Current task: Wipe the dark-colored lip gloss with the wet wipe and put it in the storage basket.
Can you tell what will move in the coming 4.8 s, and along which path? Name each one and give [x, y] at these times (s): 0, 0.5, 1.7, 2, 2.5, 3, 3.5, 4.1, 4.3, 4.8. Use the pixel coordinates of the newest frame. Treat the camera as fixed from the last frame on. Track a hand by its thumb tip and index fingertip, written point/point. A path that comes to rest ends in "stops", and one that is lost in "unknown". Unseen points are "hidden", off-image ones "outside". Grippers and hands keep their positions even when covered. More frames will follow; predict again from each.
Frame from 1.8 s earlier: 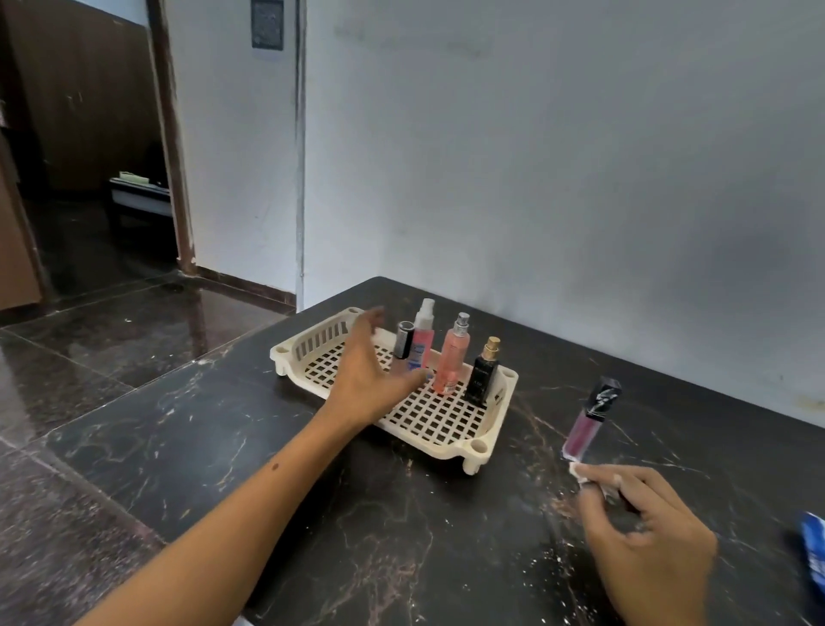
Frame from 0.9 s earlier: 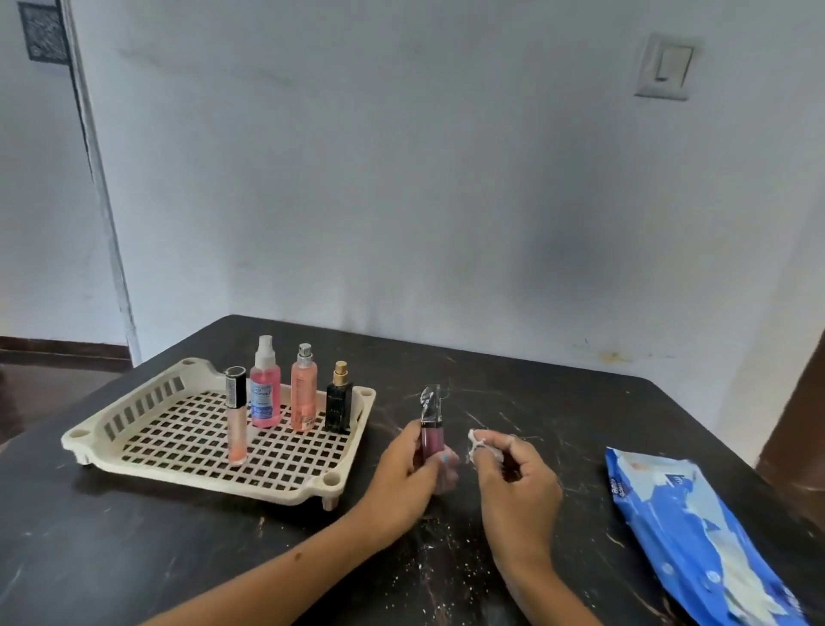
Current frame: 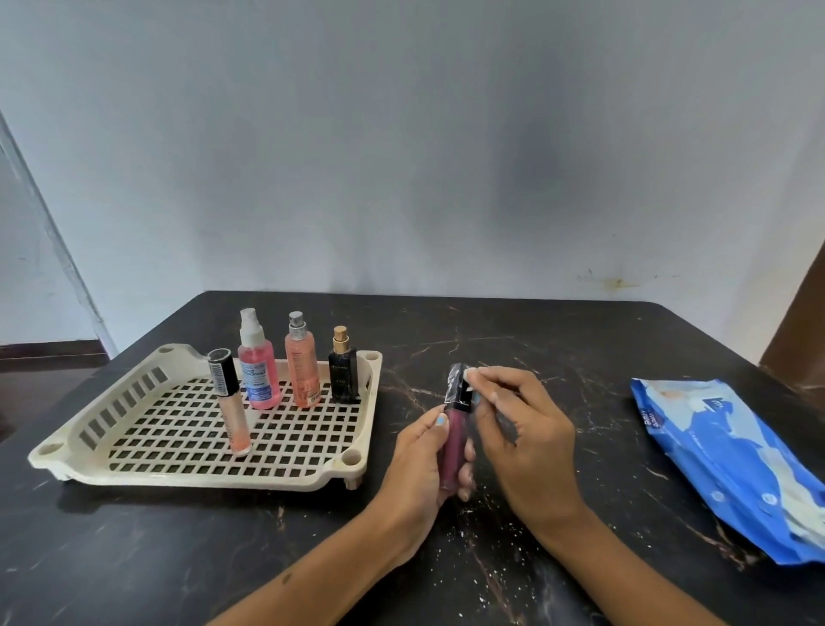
dark pink lip gloss with black cap: [455, 427] [459, 426] [456, 420] [454, 421] [445, 418] [452, 417] [459, 416] [469, 430] stops
small crumpled white wet wipe: [472, 379] [475, 378] [473, 376] [470, 380] [455, 397] [466, 378] [476, 385] [471, 379] [478, 375] [474, 393]
left hand: [446, 417]/[478, 424] [451, 414]/[485, 418] [448, 409]/[481, 412] [447, 409]/[480, 413] [441, 408]/[477, 407] [448, 410]/[481, 409] [464, 414]/[470, 395] [480, 427]/[481, 406] stops
right hand: [484, 394]/[474, 370] [493, 393]/[478, 366] [488, 398]/[473, 364] [491, 404]/[472, 369] [478, 411]/[455, 390] [484, 408]/[465, 374] [506, 400]/[481, 370] [497, 400]/[476, 371] [499, 397]/[480, 367] [499, 402]/[476, 379]

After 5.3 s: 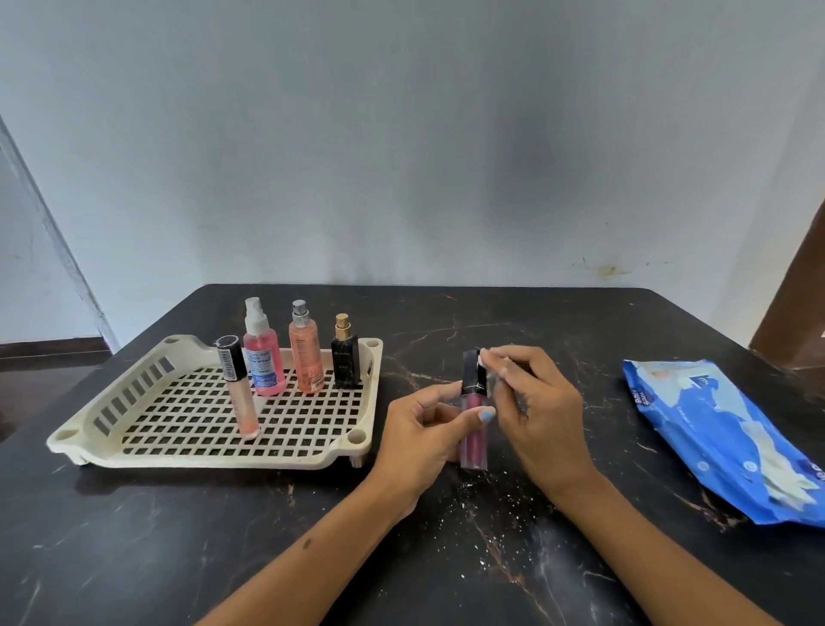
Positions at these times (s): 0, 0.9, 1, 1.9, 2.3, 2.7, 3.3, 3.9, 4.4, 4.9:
dark pink lip gloss with black cap: [474, 408] [464, 404] [471, 412] [479, 412] [478, 413] [476, 405] [459, 395] [440, 401] [441, 403] [469, 415]
small crumpled white wet wipe: [486, 360] [465, 391] [476, 371] [488, 353] [485, 368] [481, 368] [451, 428] [430, 445] [434, 434] [497, 363]
left hand: [490, 412]/[482, 387] [463, 396]/[478, 386] [472, 404]/[487, 397] [491, 428]/[488, 400] [492, 430]/[491, 401] [484, 418]/[485, 390] [457, 397]/[470, 385] [440, 394]/[443, 360] [446, 387]/[453, 365] [465, 403]/[488, 383]
right hand: [500, 372]/[487, 348] [480, 392]/[464, 383] [489, 374]/[481, 359] [508, 373]/[491, 345] [508, 373]/[489, 358] [498, 377]/[483, 359] [462, 428]/[453, 429] [450, 450]/[439, 452] [453, 435]/[439, 433] [511, 377]/[498, 355]

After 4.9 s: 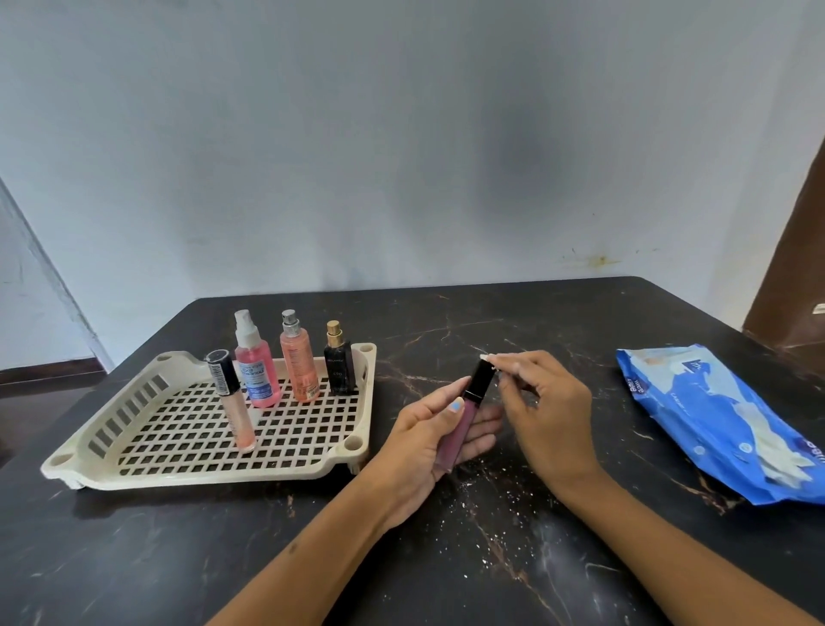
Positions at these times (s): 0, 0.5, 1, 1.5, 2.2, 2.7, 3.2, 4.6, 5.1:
dark pink lip gloss with black cap: [464, 414] [433, 400] [432, 406] [431, 411] [441, 399] [444, 405] [457, 415] [440, 405] [333, 345]
small crumpled white wet wipe: [490, 360] [426, 428] [425, 436] [424, 445] [437, 413] [438, 412] [488, 362] [446, 411] [419, 439]
left hand: [460, 402]/[482, 381] [427, 376]/[468, 399] [427, 394]/[460, 394] [430, 395]/[459, 413] [436, 382]/[466, 394] [446, 385]/[467, 394] [450, 391]/[486, 397] [443, 386]/[478, 410] [346, 346]/[348, 340]
right hand: [504, 373]/[490, 352] [445, 436]/[431, 431] [444, 447]/[430, 447] [430, 451]/[438, 471] [452, 419]/[436, 409] [453, 419]/[438, 409] [493, 376]/[485, 358] [454, 420]/[444, 413] [425, 453]/[421, 451]

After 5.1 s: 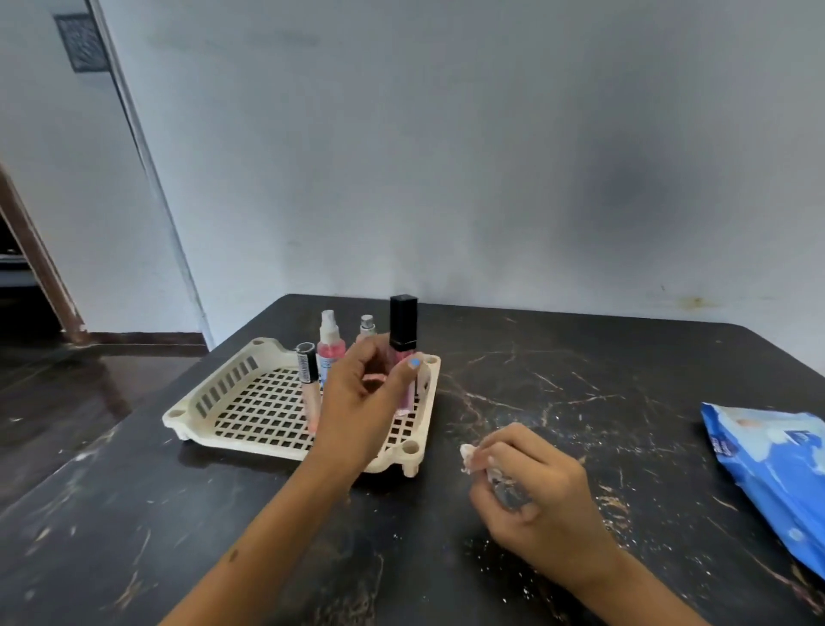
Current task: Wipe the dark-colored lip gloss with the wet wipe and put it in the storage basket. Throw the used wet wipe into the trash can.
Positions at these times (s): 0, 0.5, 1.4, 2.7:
dark pink lip gloss with black cap: [404, 354] [371, 398] [371, 392] hidden
small crumpled white wet wipe: [472, 457] [477, 453] [493, 437] hidden
left hand: [415, 356]/[417, 352] [385, 397]/[379, 397] [394, 411]/[339, 335] outside
right hand: [476, 471]/[472, 469] [481, 471]/[472, 465] [493, 452]/[486, 445] outside

